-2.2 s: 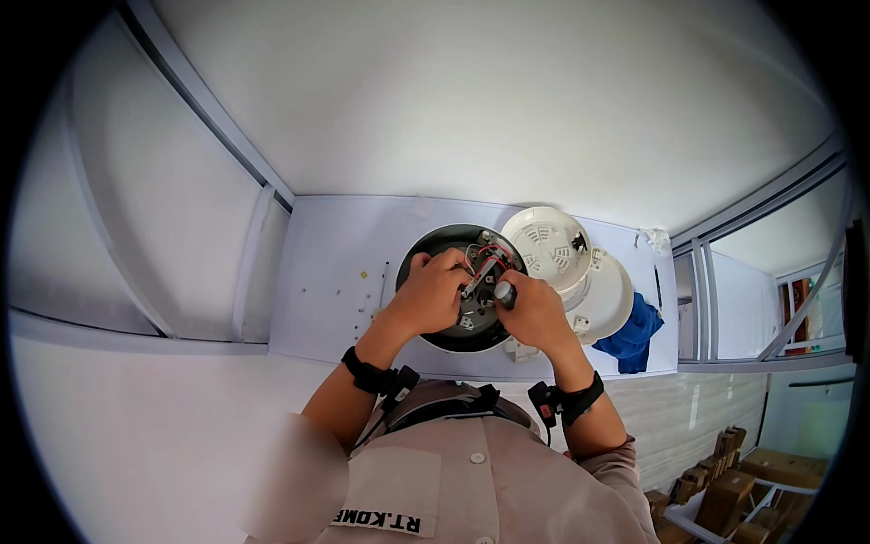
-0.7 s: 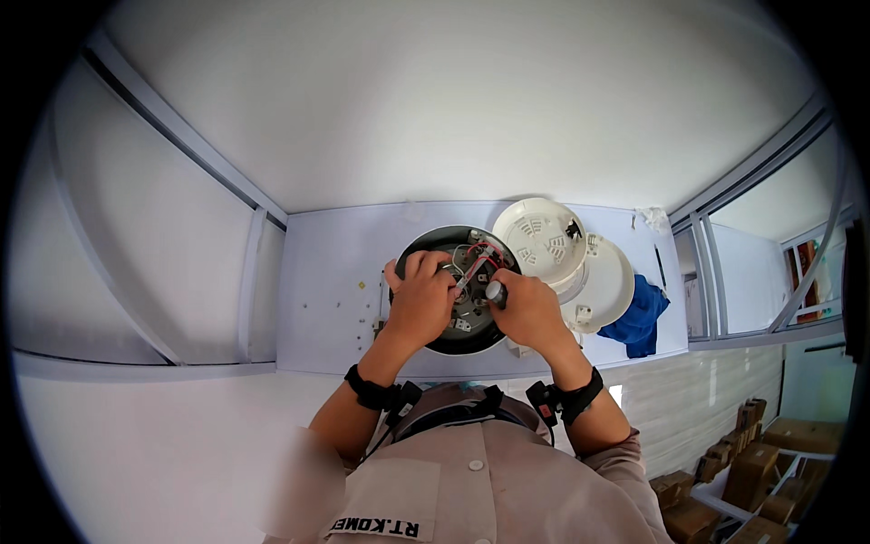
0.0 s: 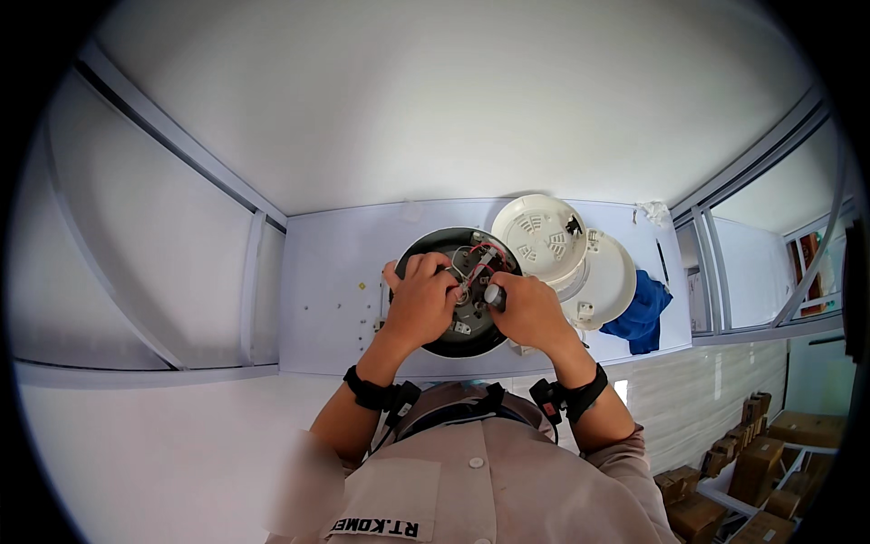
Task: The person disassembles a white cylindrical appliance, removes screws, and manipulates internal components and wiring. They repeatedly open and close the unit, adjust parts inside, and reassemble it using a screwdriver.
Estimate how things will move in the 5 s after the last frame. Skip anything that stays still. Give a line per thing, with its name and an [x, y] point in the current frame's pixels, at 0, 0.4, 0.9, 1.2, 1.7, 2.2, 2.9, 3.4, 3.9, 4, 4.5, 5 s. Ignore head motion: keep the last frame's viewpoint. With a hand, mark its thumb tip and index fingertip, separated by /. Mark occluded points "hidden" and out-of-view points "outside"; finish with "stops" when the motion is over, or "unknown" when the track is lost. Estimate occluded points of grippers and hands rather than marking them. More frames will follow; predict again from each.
gray-handled screwdriver: [493, 295] [496, 296] [495, 298] [505, 293] [600, 332] [540, 315] [530, 310] [536, 314] [483, 304] [471, 298] stops
right hand: [496, 307]/[491, 284] [493, 309]/[491, 286] [497, 310]/[493, 289] [497, 304]/[498, 286] [621, 328]/[630, 306] [550, 315]/[565, 298] [531, 307]/[549, 292] [540, 314]/[557, 302] [489, 309]/[480, 291] [482, 301]/[472, 285] [475, 300]/[464, 285] [469, 304]/[463, 289]

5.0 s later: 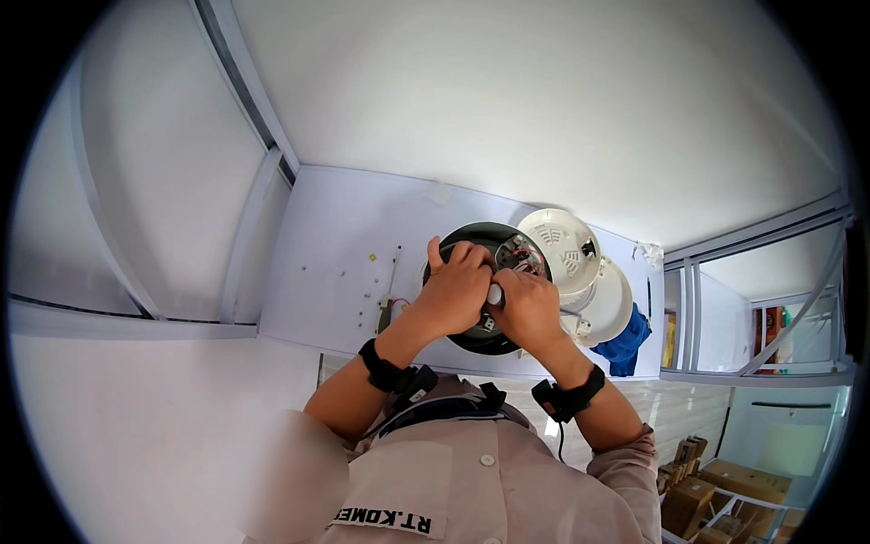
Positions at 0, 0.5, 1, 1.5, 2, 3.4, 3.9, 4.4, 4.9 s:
gray-handled screwdriver: [495, 295] [499, 286] [509, 282] [528, 288] [524, 288] [532, 320] [522, 325] stops
right hand: [494, 301]/[496, 285] [493, 290]/[500, 280] [499, 289]/[510, 277] [514, 293]/[521, 281] [514, 293]/[517, 282] [523, 324]/[532, 308] [518, 331]/[524, 316] stops

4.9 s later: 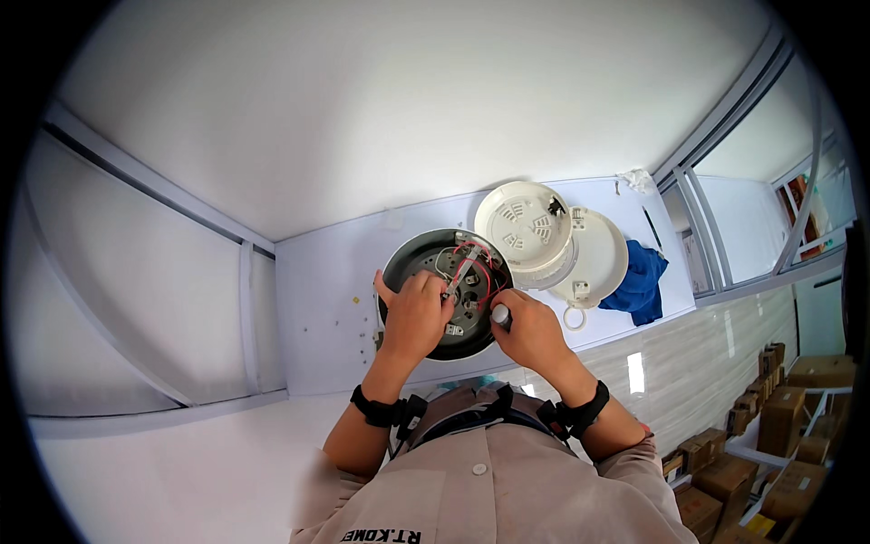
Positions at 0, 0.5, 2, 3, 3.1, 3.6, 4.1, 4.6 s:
gray-handled screwdriver: [500, 316] [503, 316] [499, 240] [502, 241] [501, 240] [507, 239] stops
left hand: [450, 297]/[441, 292] [450, 298]/[442, 292] [456, 300]/[448, 295] [436, 299]/[425, 279] [411, 290]/[399, 276] [346, 358]/[338, 353] [370, 366]/[363, 364] [346, 358]/[352, 363]
right hand: [496, 323]/[498, 307] [496, 320]/[498, 306] [492, 250]/[495, 234] [494, 251]/[498, 235] stops

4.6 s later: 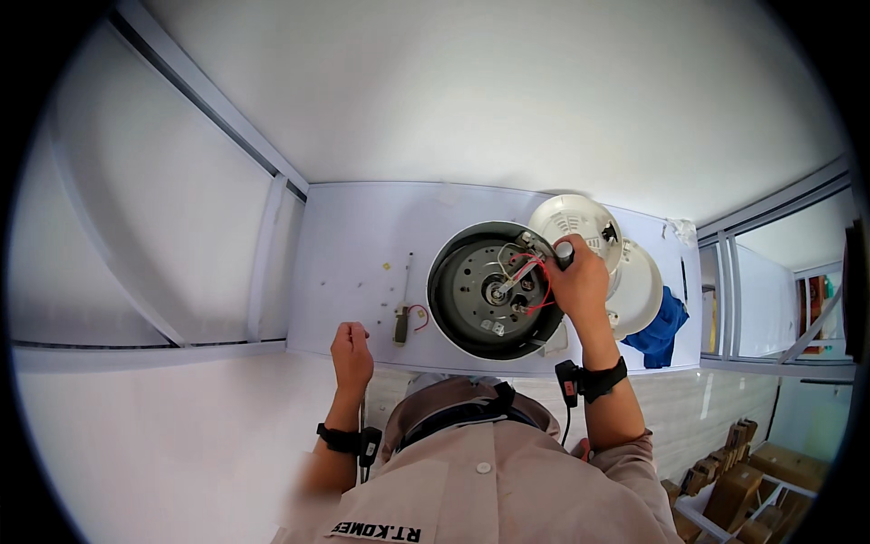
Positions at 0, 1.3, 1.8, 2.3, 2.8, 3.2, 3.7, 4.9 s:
small silver screw: [366, 337] [502, 330] [496, 325] [496, 326] [503, 328] [499, 331] [498, 331] [496, 322]
left hand: [359, 323]/[364, 329] [490, 333]/[495, 330] [488, 333]/[491, 328] stops

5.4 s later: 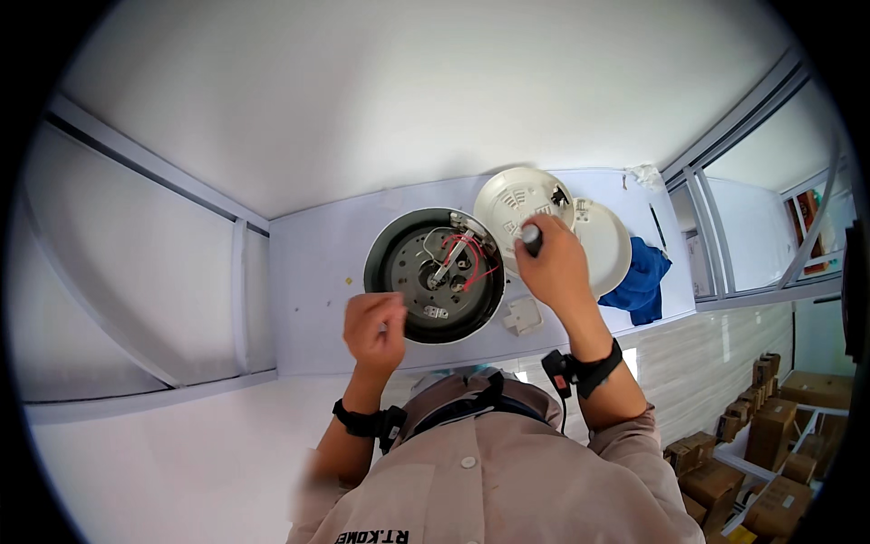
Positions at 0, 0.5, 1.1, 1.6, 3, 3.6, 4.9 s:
gray-handled screwdriver: [531, 238] [526, 319] [497, 278] [513, 243] [516, 296] [552, 272] [500, 299]
round appliance body with wiring: [435, 276] [431, 275] [402, 244] [390, 209] [431, 261] stops
left hand: [395, 303]/[394, 303] [372, 282]/[368, 284] [343, 282]/[340, 249] [322, 250]/[316, 216] [391, 296]/[378, 271] [340, 297]/[352, 307] [337, 331]/[334, 325]
right hand: [518, 242]/[526, 231] [501, 312]/[502, 270] [482, 287]/[477, 231] [493, 254]/[470, 194] [494, 294]/[487, 261] [528, 272]/[519, 237] [480, 309]/[466, 285]

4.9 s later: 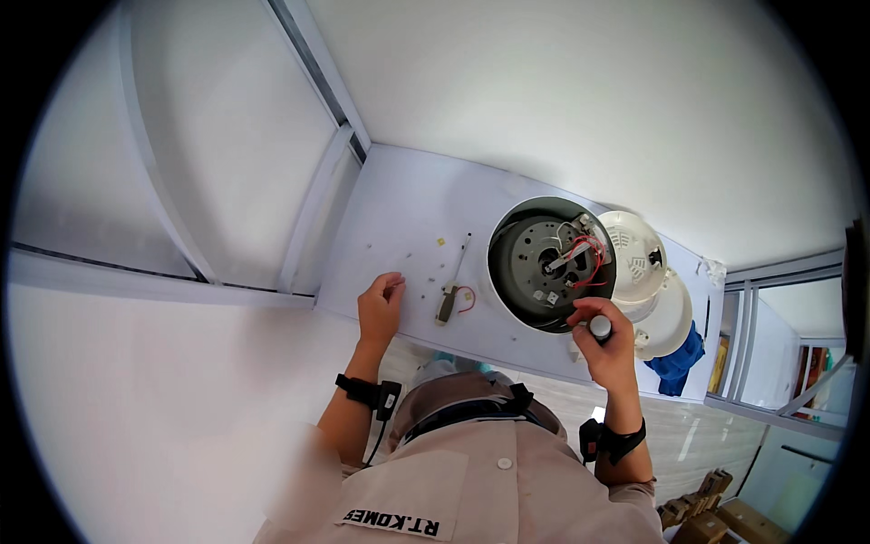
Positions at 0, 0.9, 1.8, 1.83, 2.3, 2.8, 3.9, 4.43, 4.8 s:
gray-handled screwdriver: [600, 329] [594, 334] [598, 331] [598, 331] [615, 343] [582, 364] [624, 358] [611, 356] [606, 347]
small silver screw: [368, 246] [372, 246] [453, 275] [455, 277] [534, 338] [564, 349] [605, 349] [609, 329] hidden
left hand: [402, 285]/[400, 277] [374, 248]/[366, 245] [443, 280]/[451, 271] [445, 281]/[454, 273] [514, 334]/[524, 325] [540, 349]/[544, 343] [575, 346]/[584, 343] [574, 337]/[591, 325] [538, 310]/[538, 293]
right hand: [577, 329]/[576, 304] [571, 333]/[572, 309] [575, 330]/[577, 305] [577, 329]/[578, 305] [591, 342]/[595, 314] [556, 363]/[561, 344] [594, 352]/[602, 340] [594, 339]/[598, 327] [611, 311]/[608, 308]

